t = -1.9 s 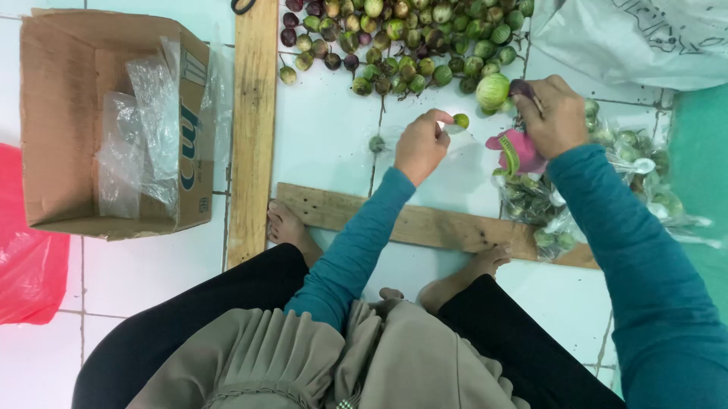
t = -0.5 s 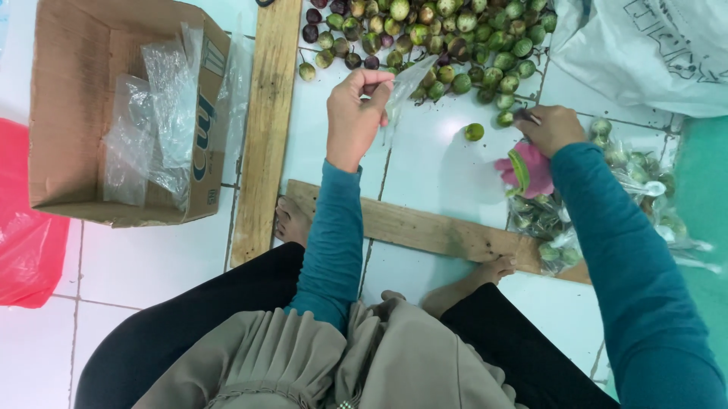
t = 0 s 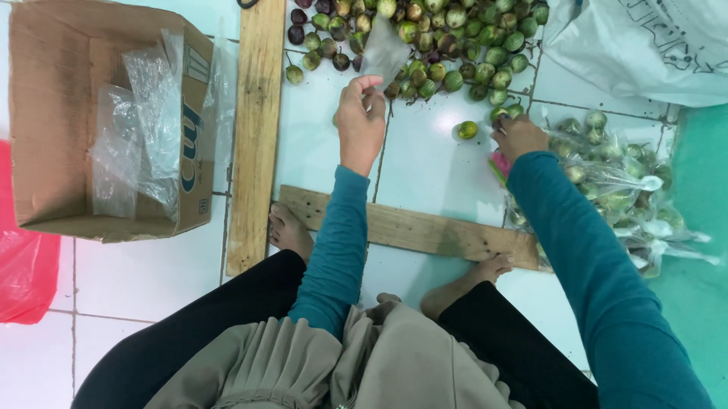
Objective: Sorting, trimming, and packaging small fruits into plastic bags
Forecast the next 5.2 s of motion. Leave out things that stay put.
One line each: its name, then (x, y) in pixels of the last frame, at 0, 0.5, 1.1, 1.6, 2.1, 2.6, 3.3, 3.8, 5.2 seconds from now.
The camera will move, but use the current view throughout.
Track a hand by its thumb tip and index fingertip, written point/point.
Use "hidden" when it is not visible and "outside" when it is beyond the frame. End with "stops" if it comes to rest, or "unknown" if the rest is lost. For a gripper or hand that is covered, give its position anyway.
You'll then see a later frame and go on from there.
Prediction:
pink patterned cloth: (500, 165) (499, 158) (494, 156) (448, 177) (449, 179) (456, 177) (456, 167) (459, 90) (459, 162)
clear plastic bag with fruits: (382, 53) (367, 66) stops
small yellow-green fruit: (499, 115) (499, 115) (490, 115) (430, 140) (438, 137) (443, 145) (423, 141) (416, 133) (440, 135)
left hand: (376, 96)/(378, 81) (442, 141)/(446, 132) (441, 166)/(443, 161) (429, 137)/(429, 128) (437, 134)/(437, 125) (455, 156)/(437, 123) (426, 142)/(411, 126) (417, 133)/(409, 124) (450, 137)/(432, 101)
right hand: (493, 132)/(501, 125) (496, 125)/(513, 112) (489, 127)/(500, 106) (439, 141)/(442, 128) (441, 125)/(443, 117) (444, 127)/(446, 120) (442, 142)/(446, 136) (472, 40)/(476, 32) (444, 133)/(449, 113)

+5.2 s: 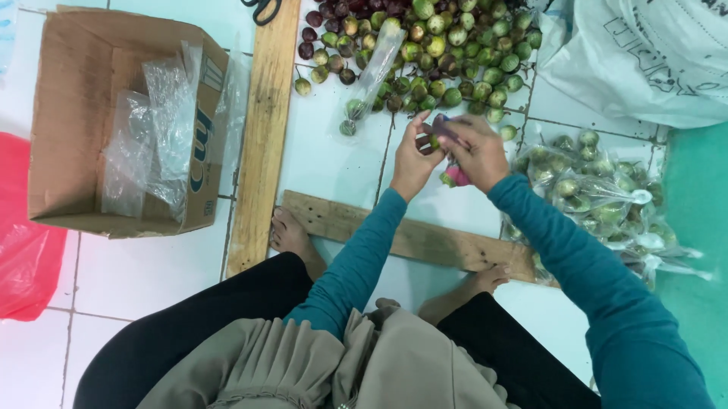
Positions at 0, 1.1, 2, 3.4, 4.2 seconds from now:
pink patterned cloth: (454, 168) (451, 174) (453, 173) (457, 175) (475, 173)
clear plastic bag with fruits: (371, 80) (371, 80) (371, 80) (371, 80) (409, 88)
small yellow-green fruit: (436, 142) (433, 152) (441, 137) (452, 135) (458, 138)
left hand: (446, 144)/(428, 111) (448, 154)/(427, 101) (447, 142)/(443, 125) (441, 144)/(447, 122) (412, 110)/(401, 106)
right hand: (439, 141)/(444, 122) (437, 146)/(438, 135) (449, 128)/(451, 123) (447, 130)/(457, 121) (456, 132)/(463, 122)

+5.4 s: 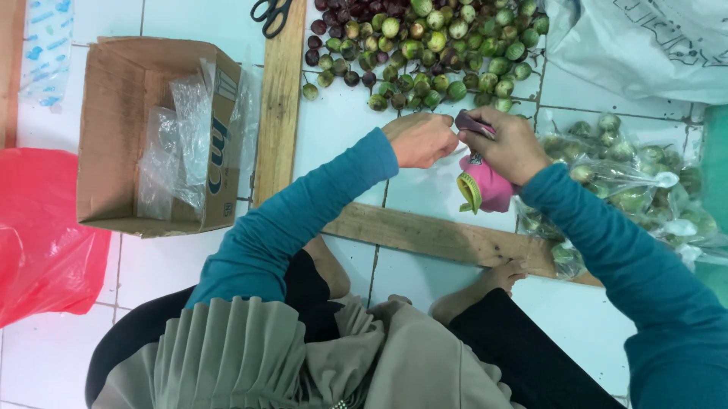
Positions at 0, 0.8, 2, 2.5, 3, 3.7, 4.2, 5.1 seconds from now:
pink patterned cloth: (485, 181) (465, 190) stops
clear plastic bag with fruits: (450, 132) (450, 129) (452, 133) (454, 126) (432, 164) (423, 169) (422, 180) (439, 151)
left hand: (446, 152)/(437, 153) (444, 142)/(437, 144) (448, 130)/(447, 126) (474, 163)/(477, 144) (457, 154)/(459, 169) (445, 149)/(437, 169) (442, 154)/(447, 166) (441, 132)/(446, 127)
right hand: (459, 135)/(462, 117) (485, 136)/(481, 105) (429, 142)/(437, 136) (429, 137)/(434, 126) (478, 120)/(451, 111) (487, 130)/(456, 96) (454, 165)/(454, 170) (444, 137)/(446, 130)

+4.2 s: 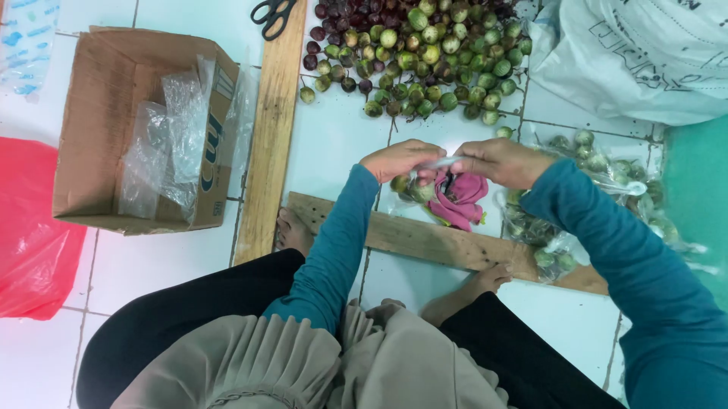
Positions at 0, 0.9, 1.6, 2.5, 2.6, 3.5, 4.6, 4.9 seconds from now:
pink patterned cloth: (457, 198) (457, 198) (457, 198) (457, 198) (457, 198) (457, 198) (449, 191) (446, 167)
clear plastic bag with fruits: (421, 180) (438, 154) (447, 137) (458, 149) (462, 152) (517, 216) (507, 226) (507, 226)
left hand: (441, 156)/(445, 168) (440, 136)/(444, 131) (440, 127)/(435, 131) (441, 138)/(447, 129) (445, 142)/(451, 132) (493, 230)/(505, 207) (421, 170)/(422, 176) (420, 141)/(423, 146)
right hand: (454, 165)/(452, 171) (443, 140)/(444, 134) (446, 129)/(447, 118) (454, 131)/(453, 125) (455, 132)/(457, 126) (525, 202)/(516, 202) (437, 181)/(438, 177) (467, 149)/(464, 137)

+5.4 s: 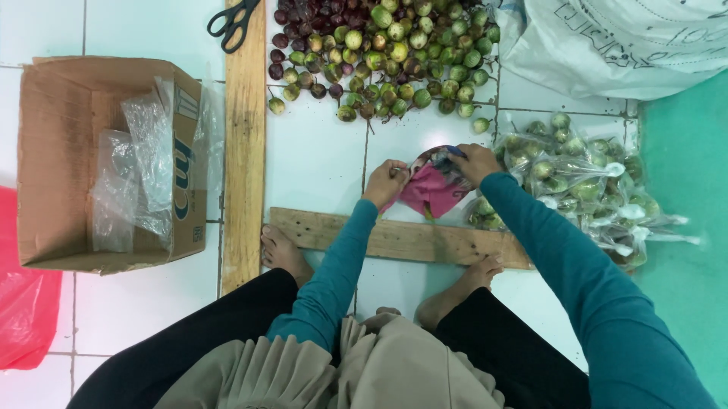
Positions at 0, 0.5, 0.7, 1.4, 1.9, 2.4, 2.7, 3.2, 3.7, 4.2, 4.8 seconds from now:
pink patterned cloth: (432, 183) (429, 179) (425, 178) (411, 186) (306, 192) (334, 168) (295, 148) (306, 141) (321, 176) (318, 181) (332, 177)
green and white striped fruit: hidden hidden hidden (415, 129) (300, 163) (300, 156) (301, 171) (308, 161) (320, 159) (331, 155) (354, 149)
left hand: (405, 174)/(407, 169) (405, 181)/(409, 176) (403, 179)/(409, 175) (317, 174)/(320, 174) (298, 169)/(300, 157) (292, 164)/(290, 147) (311, 171)/(314, 166) (304, 160)/(314, 162) (310, 162)/(322, 169) (295, 183)/(301, 170) (203, 192)/(202, 195)
right hand: (448, 153)/(451, 152) (440, 136)/(432, 128) (429, 132)/(423, 131) (413, 147)/(407, 139) (301, 180)/(291, 178) (350, 134)/(349, 144) (299, 159)/(299, 156) (306, 156)/(301, 146) (336, 142)/(325, 140) (335, 137)/(331, 146) (363, 124)/(351, 132)

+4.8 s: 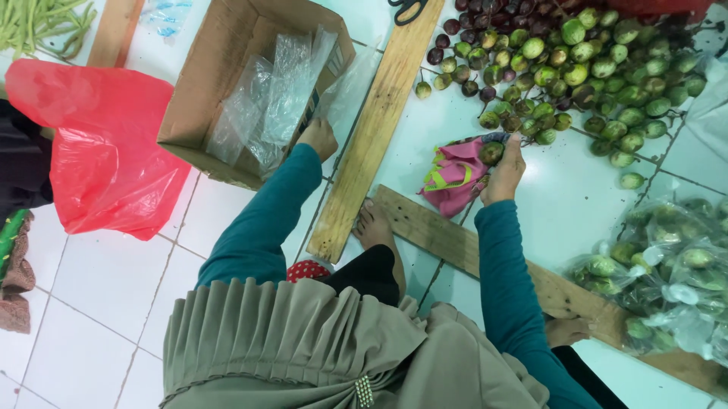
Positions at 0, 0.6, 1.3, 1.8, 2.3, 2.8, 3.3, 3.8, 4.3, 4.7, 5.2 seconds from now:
pink patterned cloth: (460, 173) (484, 174) (496, 156) (504, 166) (496, 175) (483, 181) (513, 169) (487, 190) (486, 181) (498, 188) (522, 191)
empty clear plastic bag: (347, 91) (402, 120) (412, 113) stops
green and white striped fruit: (491, 152) (522, 152) (499, 127) (508, 142) (506, 144) (484, 139) (482, 136) (493, 157) (489, 147) (499, 142) (511, 142)
left hand: (319, 141)/(317, 144) (460, 145)/(460, 126) (500, 117)/(493, 122) (512, 129)/(509, 148) (514, 129)/(508, 142) (493, 156)/(485, 140) (492, 150)/(486, 132) (491, 172)/(496, 146) (489, 156)/(490, 136) (506, 157)/(511, 125) (497, 157)/(504, 126)
right hand: (516, 131)/(495, 134) (553, 131)/(529, 132) (547, 134)/(541, 126) (550, 127)/(534, 122) (545, 125)/(523, 124) (505, 135)/(499, 138) (564, 141)/(554, 138) (526, 134)/(511, 141) (518, 133)/(508, 129) (524, 137)/(511, 155) (534, 150)/(531, 162)

